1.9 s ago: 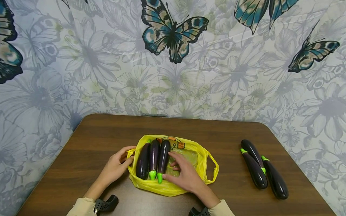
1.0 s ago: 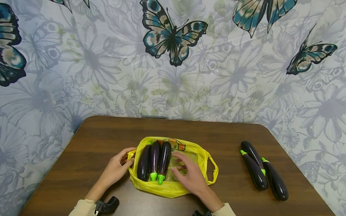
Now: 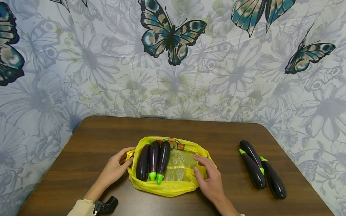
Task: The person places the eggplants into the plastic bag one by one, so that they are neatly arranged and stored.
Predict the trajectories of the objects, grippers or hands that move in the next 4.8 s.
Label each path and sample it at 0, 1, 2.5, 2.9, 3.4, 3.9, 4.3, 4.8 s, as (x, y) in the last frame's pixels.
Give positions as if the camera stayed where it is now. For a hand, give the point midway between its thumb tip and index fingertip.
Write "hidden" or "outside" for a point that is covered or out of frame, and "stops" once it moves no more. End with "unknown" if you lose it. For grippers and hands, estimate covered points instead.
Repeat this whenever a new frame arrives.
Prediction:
right hand: (194, 164) (212, 159) (238, 155) (241, 156) (245, 157) (246, 159) (247, 159) (249, 161)

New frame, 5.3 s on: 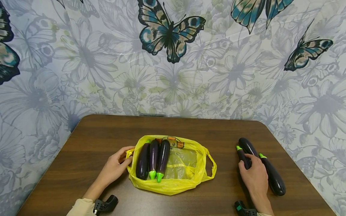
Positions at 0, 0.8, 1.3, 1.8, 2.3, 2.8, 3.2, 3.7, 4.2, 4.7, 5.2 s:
dark purple eggplant with green stem: (248, 165) (245, 164) (245, 163) (244, 163) (243, 162) (242, 161) (240, 160) (238, 160) (236, 159) (234, 159) (231, 158)
right hand: (245, 160) (243, 160) (243, 159) (243, 159) (242, 157) (241, 157) (239, 156) (238, 156) (236, 156) (234, 155) (231, 155)

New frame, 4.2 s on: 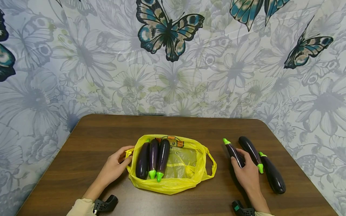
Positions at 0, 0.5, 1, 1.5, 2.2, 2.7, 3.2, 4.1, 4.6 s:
dark purple eggplant with green stem: (236, 158) (234, 158) (231, 157) (228, 157) (225, 157) (222, 158) (218, 158) (212, 159) (208, 160)
right hand: (236, 155) (234, 154) (231, 154) (229, 154) (226, 154) (222, 156) (220, 156) (213, 157) (209, 159)

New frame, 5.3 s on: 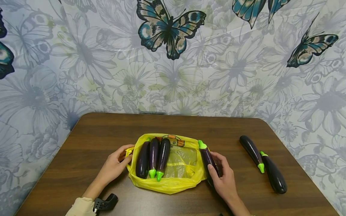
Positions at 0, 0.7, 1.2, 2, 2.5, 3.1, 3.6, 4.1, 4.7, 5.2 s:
dark purple eggplant with green stem: (208, 161) (199, 163) (194, 162) (188, 169) (183, 171) (178, 167) (173, 166) (171, 165) stops
right hand: (211, 160) (200, 167) (194, 169) (189, 173) (186, 181) (181, 178) (176, 178) (173, 176) (173, 175) (177, 174)

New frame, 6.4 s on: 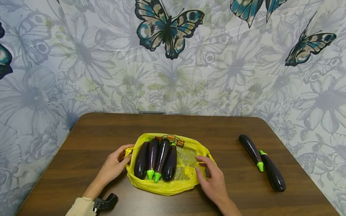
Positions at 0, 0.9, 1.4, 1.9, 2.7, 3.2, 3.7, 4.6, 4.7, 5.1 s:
right hand: (196, 164) (214, 157) (221, 155) (229, 153) (238, 151) (244, 151) (247, 152) (251, 153) (252, 153) (254, 153)

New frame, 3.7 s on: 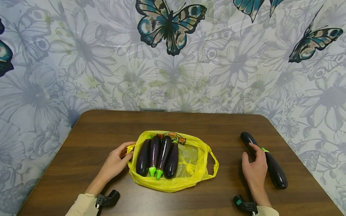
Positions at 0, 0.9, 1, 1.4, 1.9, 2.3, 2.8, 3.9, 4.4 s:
dark purple eggplant with green stem: (253, 146) (253, 146) (253, 146) (253, 146) (252, 147) (249, 147) (246, 149) (239, 154) (238, 153)
right hand: (249, 150) (253, 150) (254, 151) (256, 151) (255, 151) (254, 151) (250, 151) (242, 152) (239, 151)

